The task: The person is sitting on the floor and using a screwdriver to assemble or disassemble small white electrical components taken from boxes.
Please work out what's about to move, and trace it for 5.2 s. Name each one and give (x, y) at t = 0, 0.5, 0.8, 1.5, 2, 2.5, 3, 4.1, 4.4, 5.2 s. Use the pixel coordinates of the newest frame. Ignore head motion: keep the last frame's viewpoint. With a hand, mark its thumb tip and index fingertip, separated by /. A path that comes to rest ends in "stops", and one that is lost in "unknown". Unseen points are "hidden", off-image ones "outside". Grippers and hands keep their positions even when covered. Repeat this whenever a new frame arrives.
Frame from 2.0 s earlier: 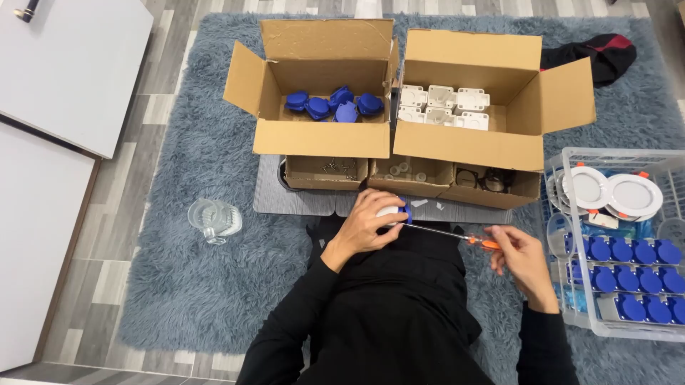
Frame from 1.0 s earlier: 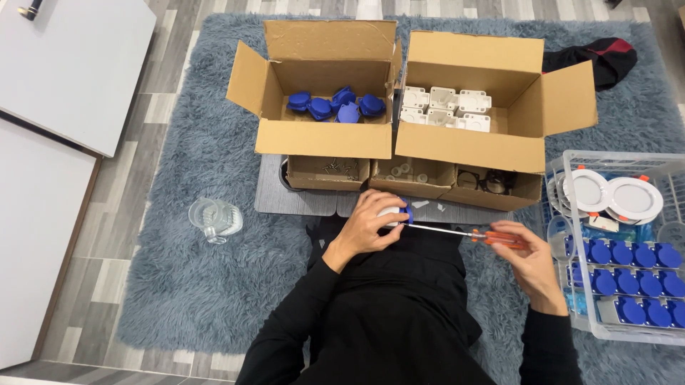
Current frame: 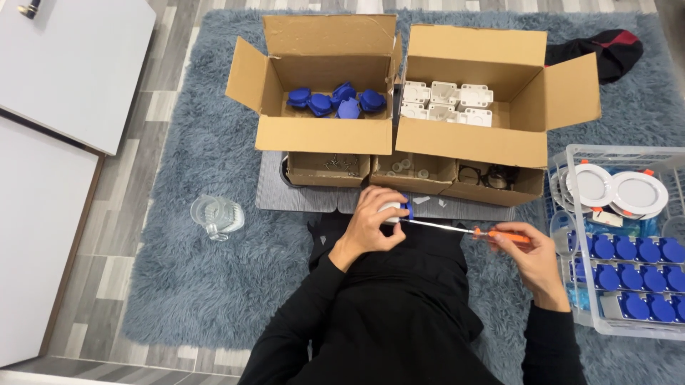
orange-handled screwdriver: (477, 232) (479, 235) (476, 232) (463, 225) (458, 220) (469, 233) (484, 253) (480, 248) (485, 247) (438, 253)
left hand: (398, 225)/(409, 214) (399, 224)/(407, 215) (399, 224)/(409, 216) (399, 231)/(407, 223) (399, 231)/(409, 221) (399, 229)/(409, 220) (399, 227)/(408, 220) (402, 231)/(411, 223) (407, 229)/(411, 223) (379, 215)/(378, 219)
right hand: (495, 237)/(499, 224) (501, 231)/(496, 223) (492, 243)/(500, 227) (499, 250)/(508, 228) (498, 245)/(504, 229) (497, 237)/(492, 229) (505, 227)/(494, 225) (501, 239)/(496, 232) (507, 243)/(503, 239) (478, 258)/(473, 256)

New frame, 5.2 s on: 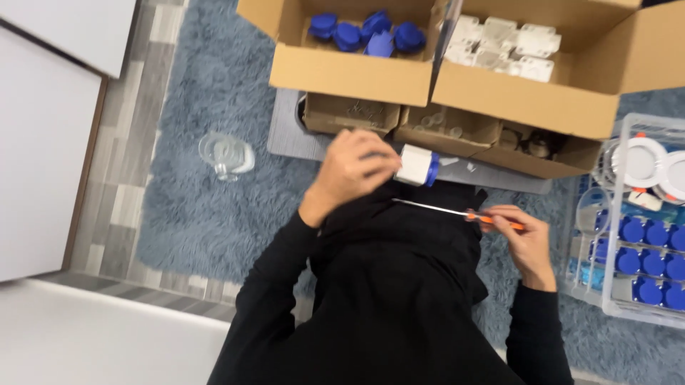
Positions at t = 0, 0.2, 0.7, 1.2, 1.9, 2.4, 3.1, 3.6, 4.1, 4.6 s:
orange-handled screwdriver: (466, 215) (429, 214) (414, 206) (436, 254) stops
blue socket with flip lid: (432, 169) (432, 169) (429, 168) (427, 176) (415, 168) (421, 187) (425, 214) (426, 215) (384, 182) (378, 185)
left hand: (397, 162)/(394, 166) (373, 134)/(369, 137) (422, 182)/(423, 162) (400, 201)/(437, 178) (408, 186)/(425, 167) (422, 207)/(438, 188) (436, 236)/(435, 216) (435, 238)/(433, 219) (396, 205)/(381, 183) (382, 194)/(377, 167)
right hand: (496, 216)/(490, 213) (454, 224)/(453, 219) (422, 234)/(421, 222) (434, 219)/(431, 212) (440, 220)/(436, 212) (455, 212)/(451, 206) (448, 205)/(437, 196) (450, 203)/(446, 202) (555, 183)/(567, 179) (590, 169)/(600, 157)

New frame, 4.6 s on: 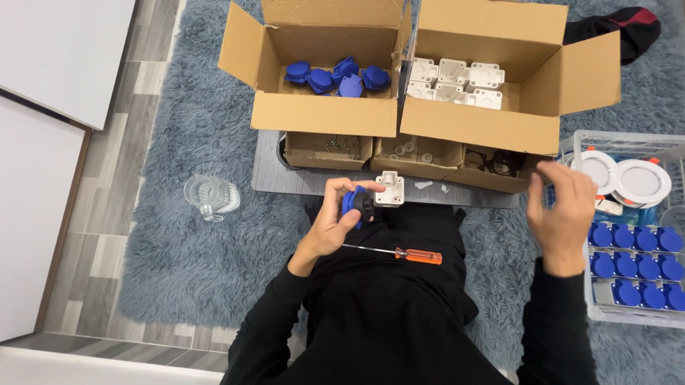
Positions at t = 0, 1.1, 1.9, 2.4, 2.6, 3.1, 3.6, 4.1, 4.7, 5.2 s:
orange-handled screwdriver: (395, 252) (447, 224) (409, 209) (419, 222) (418, 218) (413, 227) (420, 239) (414, 242) stops
blue socket with flip lid: (358, 206) (347, 188) (354, 203) (356, 203) (355, 203) (357, 204) (358, 204) (355, 206) (357, 209) (360, 203)
left hand: (361, 213)/(354, 190) (327, 180)/(343, 172) (378, 200)/(369, 194) (375, 204)/(369, 196) (374, 206)/(371, 196) (373, 206)/(371, 196) (377, 205)/(372, 194) (374, 207)/(368, 197) (372, 216)/(371, 201) (373, 210)/(373, 193)
right hand: (538, 177)/(542, 166) (468, 253)/(466, 236) (451, 236)/(450, 226) (444, 239)/(446, 231) (455, 229)/(449, 225) (443, 242)/(442, 226) (447, 241)/(447, 229) (442, 242)/(442, 230) (443, 247)/(439, 234) (444, 236)/(437, 229)

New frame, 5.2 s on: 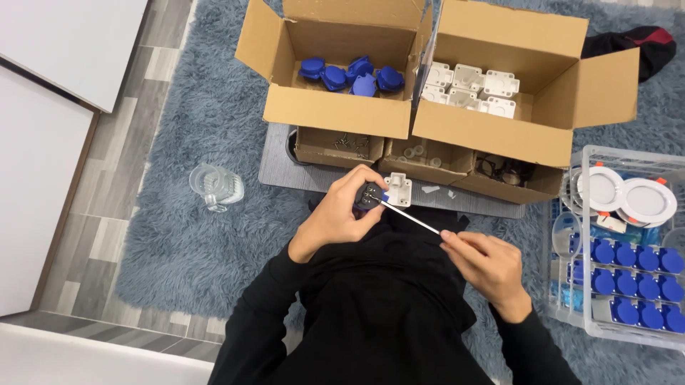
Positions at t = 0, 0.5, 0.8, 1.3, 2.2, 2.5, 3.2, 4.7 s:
orange-handled screwdriver: (439, 233) (439, 234) (438, 228) (437, 229) (430, 247) (426, 248) (426, 248) (422, 267)
blue socket with flip lid: (370, 198) (373, 194) (372, 186) (375, 188) (377, 195) (375, 197) (378, 208) (405, 231)
left hand: (383, 207)/(385, 189) (387, 200)/(390, 180) (390, 192)/(389, 172) (382, 202)/(388, 178) (378, 208)/(391, 189) (371, 208)/(388, 192) (374, 219)/(389, 208) (408, 218)/(420, 214)
right hand: (452, 239)/(446, 231) (448, 246)/(447, 234) (451, 239)/(450, 228) (451, 239)/(447, 229) (448, 248)/(431, 239) (436, 259)/(427, 241) (430, 262)/(422, 246) (391, 252)/(416, 211)

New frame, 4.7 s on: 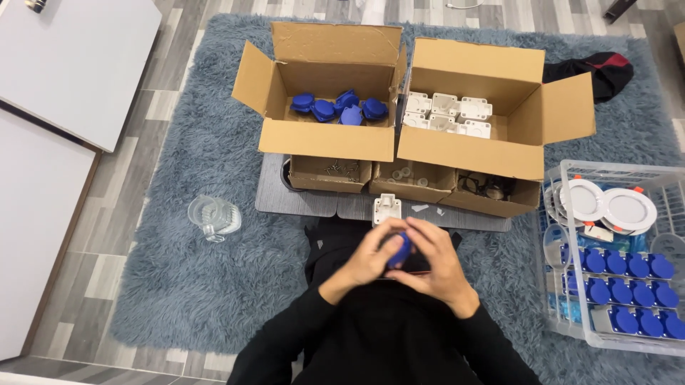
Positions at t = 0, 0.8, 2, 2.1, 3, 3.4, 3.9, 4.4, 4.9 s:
left hand: (400, 236)/(411, 233) (394, 241)/(405, 259) (390, 231)/(403, 251) (391, 231)/(403, 253) (393, 238)/(414, 239) (398, 246)/(413, 239) (408, 261)/(407, 234) (403, 248)/(411, 227) (409, 260)/(407, 217)
right hand: (387, 271)/(407, 229) (430, 237)/(408, 241) (397, 273)/(400, 240) (402, 270)/(401, 239) (390, 277)/(404, 236) (390, 270)/(406, 231) (418, 246)/(412, 225) (417, 253)/(413, 228) (417, 254)/(419, 235)

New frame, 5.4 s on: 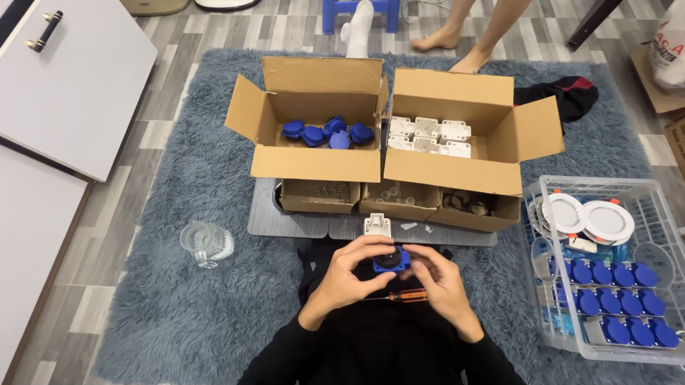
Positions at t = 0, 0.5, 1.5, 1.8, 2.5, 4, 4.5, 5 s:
blue socket with flip lid: (391, 259) (390, 261) (391, 260) (390, 259) (390, 257) (316, 129) hidden hidden
left hand: (388, 278)/(393, 251) (388, 279)/(391, 246) (386, 279)/(389, 244) (383, 266)/(391, 240) (391, 281)/(389, 235) (319, 145)/(310, 126) (366, 251)/(356, 229) (388, 264)/(370, 231)
right hand: (413, 266)/(405, 249) (407, 271)/(404, 250) (405, 272)/(404, 249) (404, 276)/(404, 259) (403, 274)/(405, 251) (401, 267)/(399, 254) (402, 258)/(408, 241) (405, 261)/(402, 258)

